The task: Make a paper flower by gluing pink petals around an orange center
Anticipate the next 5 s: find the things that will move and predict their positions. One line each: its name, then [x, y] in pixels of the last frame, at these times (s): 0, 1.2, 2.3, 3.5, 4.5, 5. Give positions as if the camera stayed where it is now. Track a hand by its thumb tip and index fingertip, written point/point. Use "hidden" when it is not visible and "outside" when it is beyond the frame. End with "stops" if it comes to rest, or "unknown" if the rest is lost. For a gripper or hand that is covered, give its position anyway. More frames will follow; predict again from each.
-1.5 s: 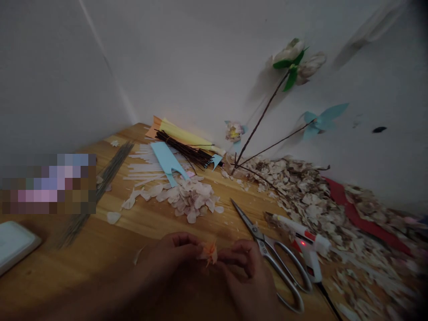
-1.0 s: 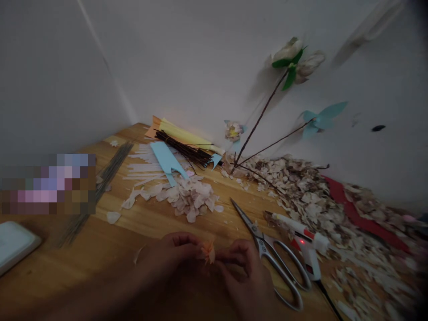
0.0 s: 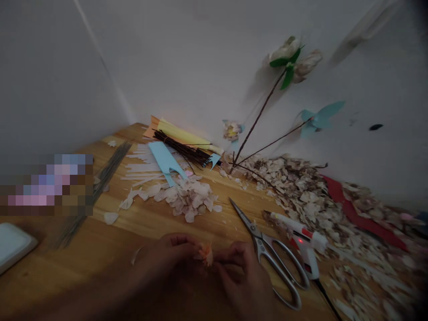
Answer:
orange-centered paper flower: [206, 254] [217, 244] [217, 248] [207, 257] stops
left hand: [205, 250]/[203, 253] [212, 253]/[218, 259] [212, 256]/[221, 257] [202, 253]/[200, 238] [203, 252]/[200, 239] [201, 256]/[199, 237]
right hand: [219, 261]/[222, 258] [215, 258]/[238, 255] [219, 259]/[239, 260] [226, 259]/[223, 266] [225, 265]/[218, 264] [226, 264]/[218, 265]

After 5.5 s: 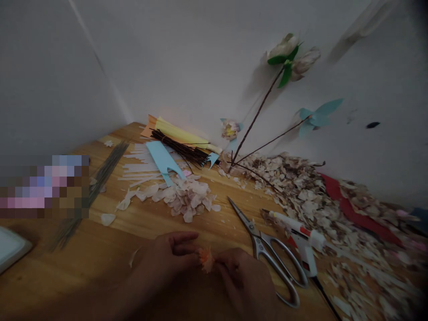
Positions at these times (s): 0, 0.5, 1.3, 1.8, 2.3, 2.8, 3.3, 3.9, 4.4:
orange-centered paper flower: [205, 259] [206, 259] [218, 246] [214, 247] [215, 250] [215, 248] [214, 242] [206, 246] [207, 256]
left hand: [200, 255]/[198, 235] [200, 251]/[196, 229] [208, 257]/[205, 251] [211, 258]/[218, 255] [213, 260]/[222, 250] [212, 256]/[218, 255] [212, 264]/[215, 250] [177, 205]/[172, 195] [167, 200]/[161, 189]
right hand: [225, 262]/[218, 267] [224, 263]/[216, 265] [213, 263]/[236, 257] [213, 260]/[236, 257] [215, 261]/[236, 259] [217, 258]/[238, 260] [224, 251]/[238, 257] [221, 251]/[219, 255] [227, 260]/[214, 256]

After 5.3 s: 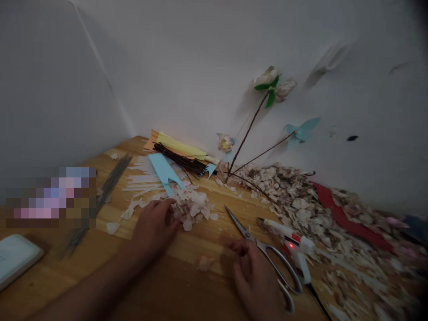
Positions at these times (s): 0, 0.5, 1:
left hand: [174, 216]/[176, 203] [170, 211]/[173, 200] [210, 262]/[209, 248]
right hand: [240, 257]/[233, 249] [235, 254]/[233, 248] [215, 261]/[227, 246]

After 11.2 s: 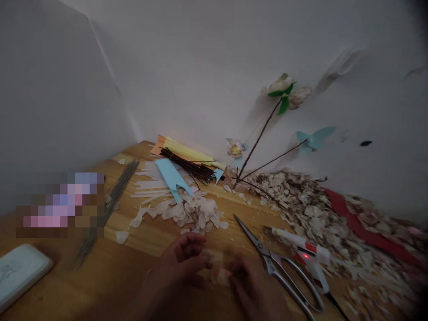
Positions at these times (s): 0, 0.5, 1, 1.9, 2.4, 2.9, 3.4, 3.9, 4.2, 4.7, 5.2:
orange-centered paper flower: [221, 276] [236, 251] [237, 252] [231, 255] [225, 256] [222, 258] [220, 258] [219, 260] [222, 259] [222, 262] [220, 272]
pale pink petal: [207, 259] [213, 263] [215, 269] [214, 270] [215, 270] [214, 269] [214, 270] [216, 273] [219, 268] [221, 271] [219, 285]
left hand: [213, 253]/[204, 241] [218, 261]/[208, 249] [218, 267]/[207, 253] [218, 267]/[206, 254] [215, 268]/[206, 256] [216, 266]/[206, 255] [219, 266]/[208, 256] [220, 269]/[210, 254] [210, 262]/[207, 251] [226, 282]/[219, 273] [221, 288]/[221, 280]
right hand: [234, 274]/[231, 277] [236, 266]/[243, 264] [235, 267]/[243, 264] [231, 272]/[241, 269] [228, 272]/[235, 270] [228, 271]/[233, 269] [230, 273]/[230, 271] [229, 277]/[230, 274] [229, 275]/[236, 273] [223, 276]/[245, 274] [230, 286]/[248, 287]

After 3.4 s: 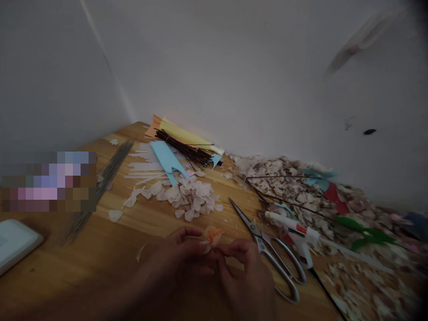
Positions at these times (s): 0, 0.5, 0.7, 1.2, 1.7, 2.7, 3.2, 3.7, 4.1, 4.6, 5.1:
orange-centered paper flower: [213, 236] [212, 238] [214, 237] [215, 240] [212, 249] [200, 240] [196, 216] [256, 152] [259, 157] hidden hidden
pale pink petal: [206, 247] [208, 250] [211, 245] [213, 248] [210, 260] [204, 258] [198, 227] [255, 164] hidden hidden hidden
branch with paper flowers and leaves: [299, 207] [299, 207] [299, 207] [299, 207] [299, 207] [299, 207] [299, 207] [299, 207] [299, 207] [295, 197] [287, 134]
left hand: [212, 243]/[201, 235] [212, 246]/[203, 233] [203, 240]/[200, 230] [217, 258]/[211, 249] [212, 263]/[212, 256] [201, 245]/[200, 245] [197, 222]/[199, 223] [246, 159]/[250, 160] [251, 161]/[253, 163] [263, 170]/[261, 165] [242, 162]/[240, 161]
right hand: [222, 250]/[222, 248] [221, 253]/[221, 250] [221, 252]/[228, 250] [215, 252]/[236, 251] [221, 261]/[238, 262] [253, 206]/[260, 207] [258, 178]/[250, 184] [251, 158]/[244, 160] [348, 179]/[349, 184] [313, 200]/[315, 203] [297, 121]/[301, 118]

